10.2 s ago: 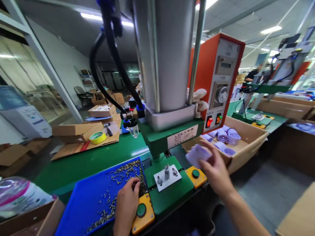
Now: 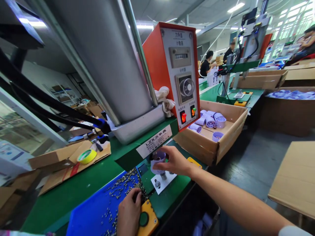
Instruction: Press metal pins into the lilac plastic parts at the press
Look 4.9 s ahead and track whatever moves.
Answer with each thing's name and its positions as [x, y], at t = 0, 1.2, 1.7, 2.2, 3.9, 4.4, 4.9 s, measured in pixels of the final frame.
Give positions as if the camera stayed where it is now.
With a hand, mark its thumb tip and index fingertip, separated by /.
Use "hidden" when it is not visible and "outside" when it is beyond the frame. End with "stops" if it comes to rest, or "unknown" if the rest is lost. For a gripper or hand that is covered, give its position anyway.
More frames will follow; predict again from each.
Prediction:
lilac plastic cup-shaped part: [158, 162] [161, 169] [162, 170] [159, 169] hidden hidden hidden
right hand: [153, 169]/[152, 159] [158, 182]/[156, 165] [191, 172]/[187, 168] [164, 180]/[164, 153] unknown

